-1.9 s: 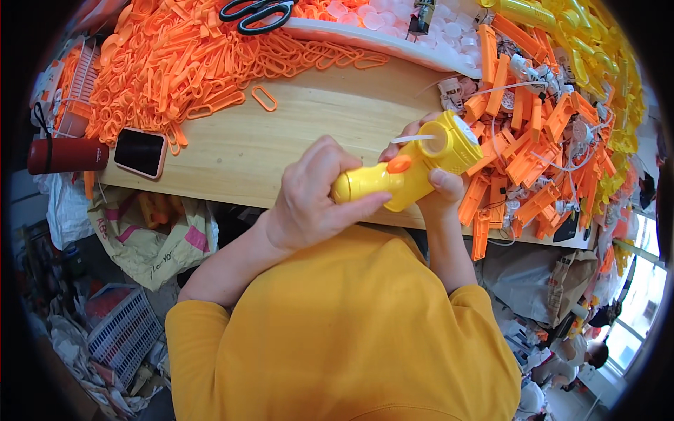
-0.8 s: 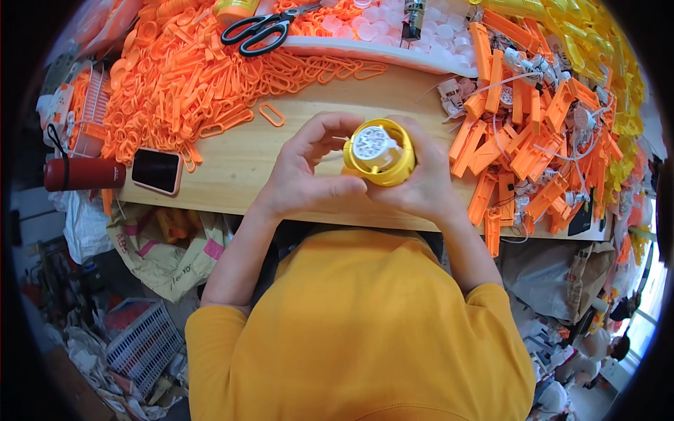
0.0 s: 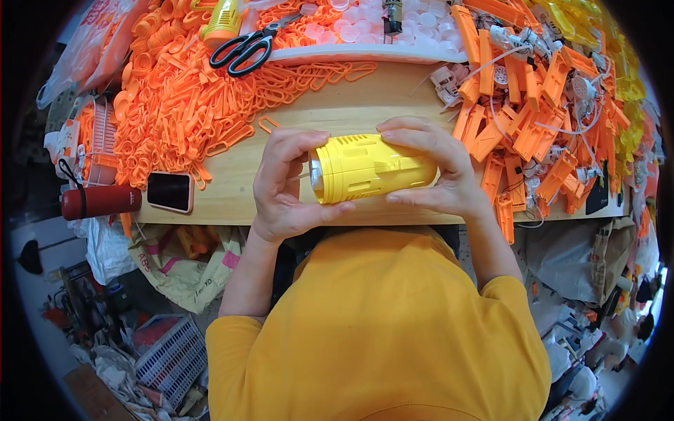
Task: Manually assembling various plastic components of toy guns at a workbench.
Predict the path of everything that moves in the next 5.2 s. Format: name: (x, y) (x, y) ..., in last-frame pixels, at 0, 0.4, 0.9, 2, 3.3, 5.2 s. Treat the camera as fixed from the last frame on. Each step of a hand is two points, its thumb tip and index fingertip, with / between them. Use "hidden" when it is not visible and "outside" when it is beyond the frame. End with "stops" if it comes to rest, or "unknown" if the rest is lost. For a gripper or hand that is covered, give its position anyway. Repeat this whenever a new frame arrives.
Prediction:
yellow toy bubble gun body: (374, 167) (394, 188) (384, 180) (393, 166) (386, 175) (388, 196)
left hand: (350, 207)/(324, 137) (386, 198)/(396, 155) (391, 196)/(343, 125) (381, 195)/(374, 159) (382, 203)/(375, 152) (383, 218)/(382, 160)
right hand: (390, 200)/(385, 137) (372, 196)/(377, 143) (370, 204)/(376, 142) (361, 183)/(386, 135) (358, 195)/(387, 140) (366, 222)/(378, 165)

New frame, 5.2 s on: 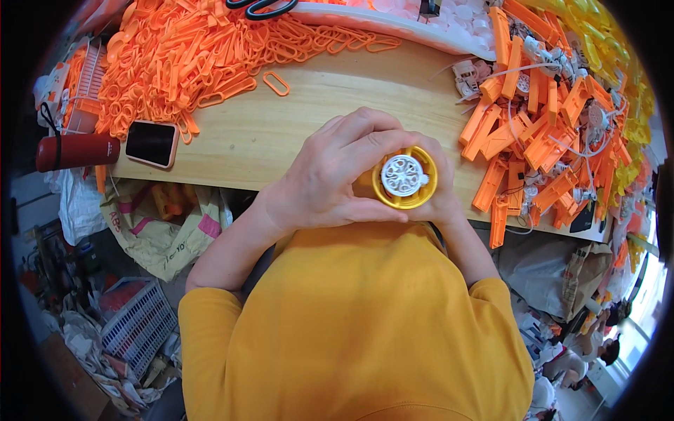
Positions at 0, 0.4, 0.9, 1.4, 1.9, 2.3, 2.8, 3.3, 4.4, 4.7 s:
yellow toy bubble gun body: (402, 177) (420, 169) (401, 152) (386, 153) (388, 144) (392, 155) (380, 143) (372, 125) (394, 133) (401, 139)
orange nozzle ring: hidden hidden hidden hidden hidden hidden hidden hidden outside (308, 108)
left hand: (394, 199)/(408, 137) (386, 189)/(393, 147) (366, 174)/(373, 134) (356, 180)/(361, 144) (353, 162)/(356, 121) (356, 171)/(359, 131) (358, 153)/(353, 122) (233, 8)/(231, 7) (235, 19)/(214, 6) (320, 126)/(305, 83)
right hand: (370, 201)/(398, 142) (375, 195)/(403, 138) (366, 175)/(391, 119) (366, 174)/(382, 114) (365, 172)/(380, 105) (366, 176)/(382, 113) (366, 165)/(382, 110) (361, 128)/(369, 92) (382, 147)/(397, 91) (387, 152)/(407, 98)

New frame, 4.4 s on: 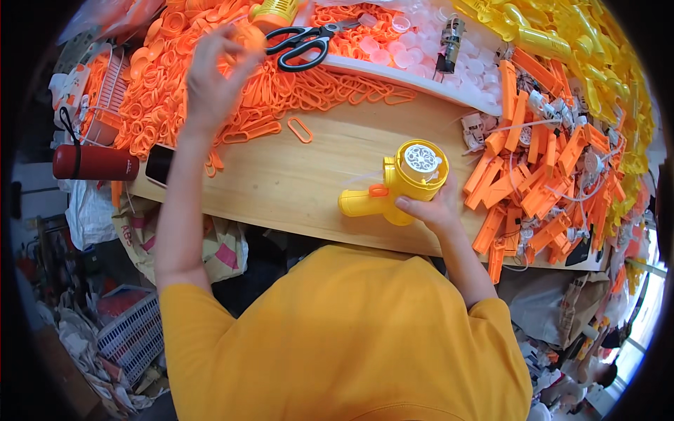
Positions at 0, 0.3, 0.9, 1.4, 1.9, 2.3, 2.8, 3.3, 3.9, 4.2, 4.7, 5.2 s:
yellow toy bubble gun body: (405, 187) (411, 193) (415, 204) (414, 206) (418, 207) (400, 210) (381, 221) (374, 238) (371, 245) (384, 203) (366, 165) (385, 192)
orange nozzle ring: (249, 39) (330, 158) (329, 166) (329, 166) (331, 161) (387, 183) (373, 208) (361, 234) (380, 177) (389, 150) hidden hidden
left hand: (264, 63)/(243, 46) (338, 174)/(328, 135) (394, 208)/(395, 176) (391, 210)/(392, 186) (330, 173)/(337, 135) (378, 197)/(390, 139) (390, 186)/(390, 168) (375, 212)/(402, 185) (369, 228)/(404, 198) (348, 152)/(368, 105) (330, 150)/(325, 135) (312, 148)/(341, 154)
right hand: (395, 200)/(410, 147) (399, 204)/(419, 155) (395, 219)/(418, 165) (391, 224)/(413, 165) (403, 217)/(419, 172) (381, 221)/(391, 173) (364, 235)/(365, 186) (353, 252)/(352, 200) (353, 258)/(349, 204) (385, 168)/(363, 158) (402, 148)/(369, 157) (358, 215)/(385, 163)

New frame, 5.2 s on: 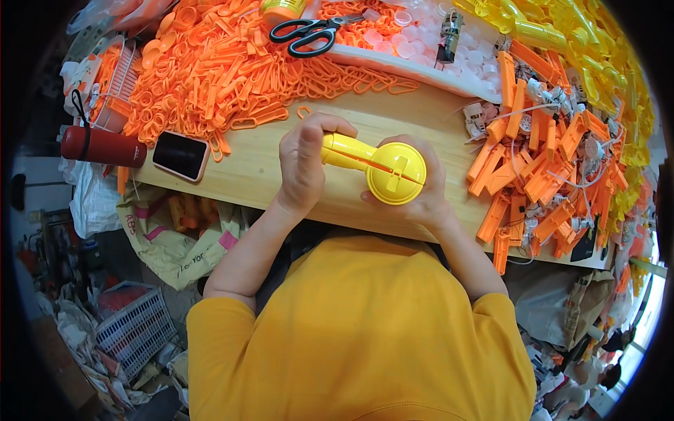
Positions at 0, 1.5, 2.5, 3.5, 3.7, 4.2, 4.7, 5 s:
yellow toy bubble gun body: (390, 171) (389, 158) (376, 161) (367, 161) (371, 169) (355, 190) (346, 180) (347, 158)
orange dome cap: hidden hidden hidden (335, 134) (336, 141) (337, 157) (339, 170) (354, 158)
left hand: (320, 123)/(347, 134) (284, 74)/(309, 84) outside (351, 74)/(352, 87) (401, 111)/(383, 123) (386, 143)/(370, 148) (329, 105)/(326, 101) (190, 41)/(189, 40)
right hand: (363, 197)/(389, 143) (371, 168)/(390, 135) (357, 183)/(375, 145) (342, 181)/(364, 134) (342, 175)/(361, 139) (330, 192)/(347, 160) (327, 183)/(341, 154) (337, 179)/(353, 139)

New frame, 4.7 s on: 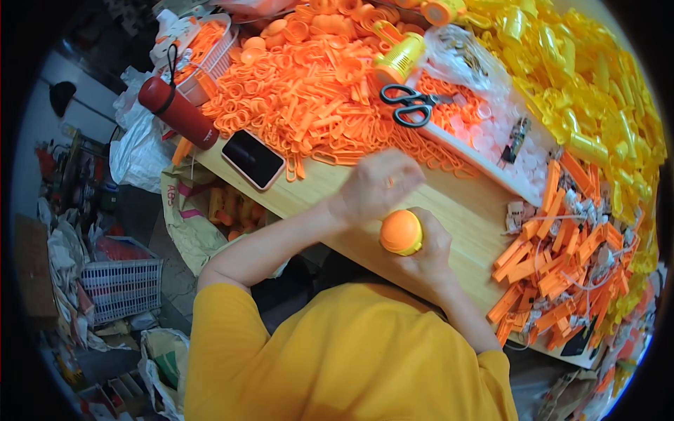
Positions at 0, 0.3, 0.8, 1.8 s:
yellow toy bubble gun body: (403, 240) (409, 221) (413, 221) (426, 225)
orange dome cap: (400, 229) (414, 223) (420, 223) (451, 194)
left hand: (413, 174)/(410, 170) (297, 57)/(295, 54) (303, 57)/(304, 51) (388, 137)/(398, 134)
right hand: (386, 236)/(407, 217) (394, 236)/(419, 207) (399, 232)/(424, 206) (441, 203)/(427, 193)

